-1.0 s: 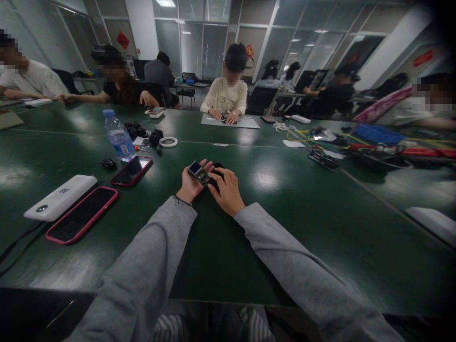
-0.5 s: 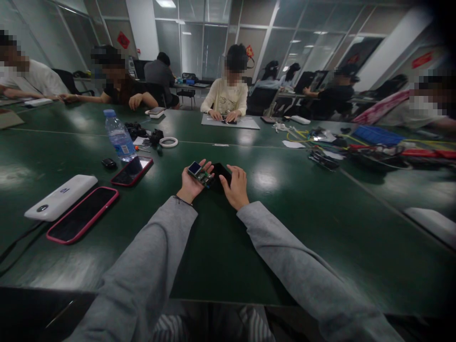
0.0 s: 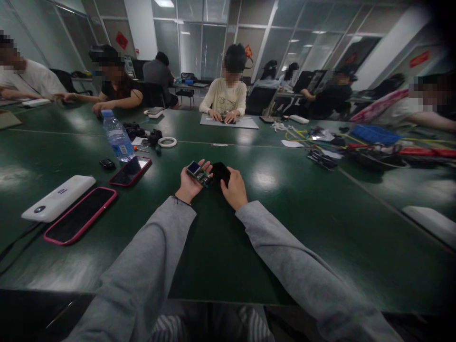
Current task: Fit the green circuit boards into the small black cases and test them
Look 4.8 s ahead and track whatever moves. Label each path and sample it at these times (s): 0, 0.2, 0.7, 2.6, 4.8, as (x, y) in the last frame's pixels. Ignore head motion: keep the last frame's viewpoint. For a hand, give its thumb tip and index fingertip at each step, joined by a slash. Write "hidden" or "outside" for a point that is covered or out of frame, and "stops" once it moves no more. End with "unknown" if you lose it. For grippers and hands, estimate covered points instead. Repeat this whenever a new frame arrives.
small black case: (221, 173) (221, 173) (358, 192) stops
left hand: (191, 165)/(203, 159) (192, 165)/(204, 160) (192, 165)/(205, 160) (189, 163)/(202, 160) (187, 157)/(205, 158)
right hand: (223, 180)/(227, 167) (222, 178)/(224, 167) (205, 189)/(199, 178) (289, 172)/(296, 162) unknown

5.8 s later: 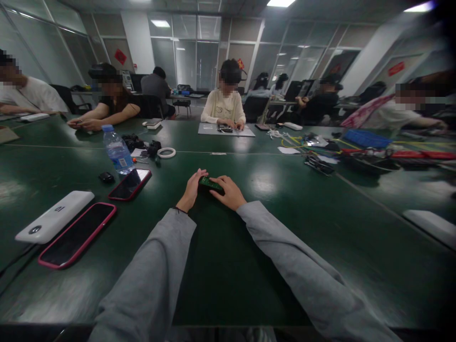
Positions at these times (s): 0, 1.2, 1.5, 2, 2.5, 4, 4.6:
green circuit board with small screen: (210, 183) (213, 179) (217, 180) (219, 180) (217, 181) (214, 179) (215, 178)
small black case: (209, 188) (211, 185) (214, 177) (218, 176) (215, 177) (212, 173) (219, 168)
left hand: (199, 170)/(206, 171) (197, 169)/(204, 170) (210, 175)/(212, 174) (213, 183)/(213, 174) (213, 183)/(211, 174) (211, 181)/(208, 173) (211, 180)/(210, 172)
right hand: (211, 192)/(211, 180) (217, 186)/(219, 184) (224, 177)/(224, 183) (226, 178)/(223, 178) (224, 178)/(219, 178) stops

